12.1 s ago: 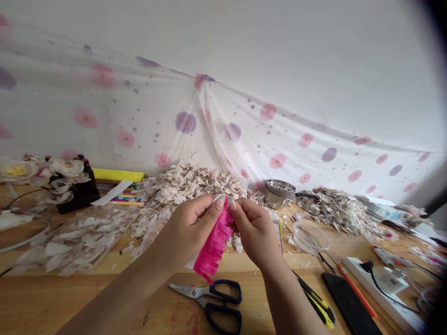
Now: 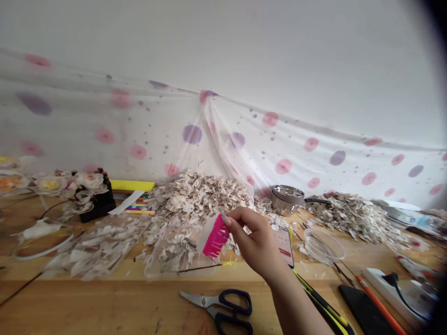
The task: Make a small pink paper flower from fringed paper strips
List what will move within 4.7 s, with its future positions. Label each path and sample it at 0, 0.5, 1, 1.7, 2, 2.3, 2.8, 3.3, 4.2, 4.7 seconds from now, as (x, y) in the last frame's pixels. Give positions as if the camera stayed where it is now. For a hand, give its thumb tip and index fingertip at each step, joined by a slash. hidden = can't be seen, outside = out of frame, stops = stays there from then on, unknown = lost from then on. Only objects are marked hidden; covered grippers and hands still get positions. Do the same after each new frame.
pink fringed paper strip with white edge: (214, 235) (213, 236) (213, 241) (216, 245) (221, 248) (219, 246) (218, 247) (219, 247) (219, 232) (218, 233)
right hand: (226, 219)/(226, 230) (225, 219)/(226, 230) (224, 219)/(225, 231) (230, 209)/(231, 225) (230, 210)/(233, 218) (235, 203)/(231, 214) (232, 208)/(233, 231) (228, 212)/(232, 229) (233, 206)/(236, 228) (233, 205)/(235, 228)

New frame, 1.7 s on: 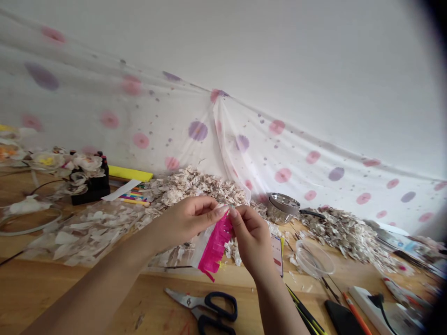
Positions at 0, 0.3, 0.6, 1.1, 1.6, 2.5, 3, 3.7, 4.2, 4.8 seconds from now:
pink fringed paper strip with white edge: (213, 243) (218, 247) (216, 245) (215, 245) (216, 246) (217, 230) (216, 231) (216, 232) (214, 234) (215, 243)
left hand: (226, 209)/(215, 222) (231, 214)/(223, 227) (228, 210)/(227, 221) (228, 212)/(224, 224) (228, 212)/(225, 225) (212, 213)/(226, 214) (211, 214)/(225, 215) (213, 213)/(226, 215) (221, 211)/(214, 224) (227, 210)/(220, 224)
right hand: (231, 209)/(229, 225) (231, 210)/(233, 218) (237, 203)/(231, 214) (233, 208)/(231, 231) (230, 211)/(230, 229) (235, 206)/(235, 228) (235, 204)/(234, 228) (234, 206)/(234, 229) (232, 208)/(231, 224) (231, 209)/(231, 225)

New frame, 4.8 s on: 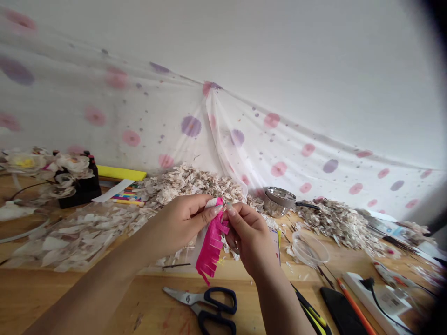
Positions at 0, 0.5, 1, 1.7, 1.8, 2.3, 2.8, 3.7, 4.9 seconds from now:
pink fringed paper strip with white edge: (210, 241) (196, 263) (212, 235) (222, 227) (226, 227) (226, 243) (224, 234) (220, 222) (219, 223)
left hand: (222, 207)/(216, 222) (222, 212)/(220, 223) (218, 213)/(210, 232) (210, 213)/(223, 220) (214, 216)/(223, 224) (220, 234)/(225, 242) (215, 219)/(224, 224) (215, 223)/(228, 232) (217, 224)/(218, 241)
right hand: (227, 206)/(227, 222) (229, 225)/(224, 234) (233, 205)/(228, 235) (230, 204)/(236, 237) (230, 205)/(237, 240) (238, 207)/(239, 249) (231, 213)/(239, 242) (233, 215)/(237, 233) (241, 206)/(239, 241)

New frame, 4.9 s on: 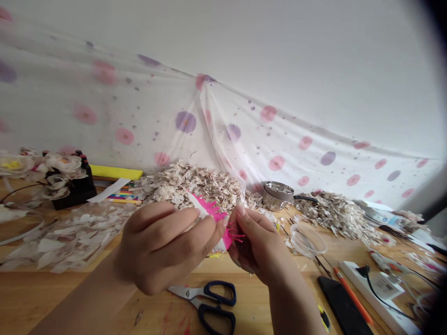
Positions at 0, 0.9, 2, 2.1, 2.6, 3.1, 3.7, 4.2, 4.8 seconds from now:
pink fringed paper strip with white edge: (213, 219) (211, 214) (208, 244) (208, 242) (210, 244) (211, 243) (212, 237) (216, 230) (216, 233)
left hand: (211, 220)/(212, 237) (211, 219)/(220, 233) (221, 201)/(213, 218) (221, 201)/(215, 217) (222, 206)/(212, 223) (220, 204)/(212, 222) (220, 201)/(212, 221) stops
right hand: (235, 200)/(234, 236) (224, 206)/(231, 234) (237, 206)/(228, 219) (238, 203)/(230, 229) (226, 205)/(228, 219) (225, 206)/(226, 217) (221, 206)/(225, 211) (229, 203)/(223, 203) (227, 209)/(224, 203)

